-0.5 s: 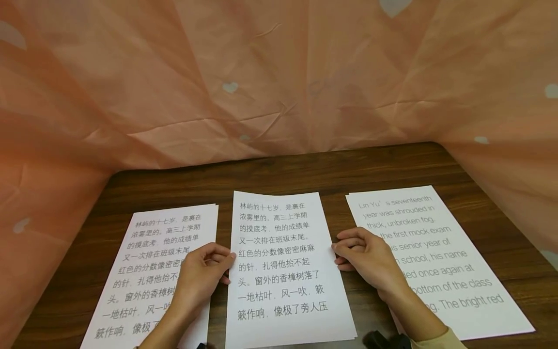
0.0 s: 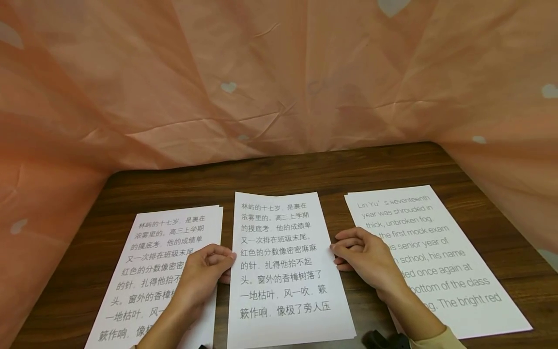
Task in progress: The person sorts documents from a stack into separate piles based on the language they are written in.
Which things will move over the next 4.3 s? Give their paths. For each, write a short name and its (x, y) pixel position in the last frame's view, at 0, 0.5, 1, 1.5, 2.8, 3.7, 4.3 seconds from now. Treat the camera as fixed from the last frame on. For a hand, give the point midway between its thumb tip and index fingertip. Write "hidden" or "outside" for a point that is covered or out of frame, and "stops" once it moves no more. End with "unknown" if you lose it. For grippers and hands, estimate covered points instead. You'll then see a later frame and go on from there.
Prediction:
white sheet with Chinese text: (282, 260) (281, 257) (281, 257) (280, 258) (279, 257) (267, 254) (255, 257)
left hand: (240, 255) (239, 256) (239, 256) (238, 255) (237, 252) (223, 249) (211, 248)
right hand: (338, 242) (338, 243) (335, 245) (334, 245) (333, 245) (321, 244) (311, 246)

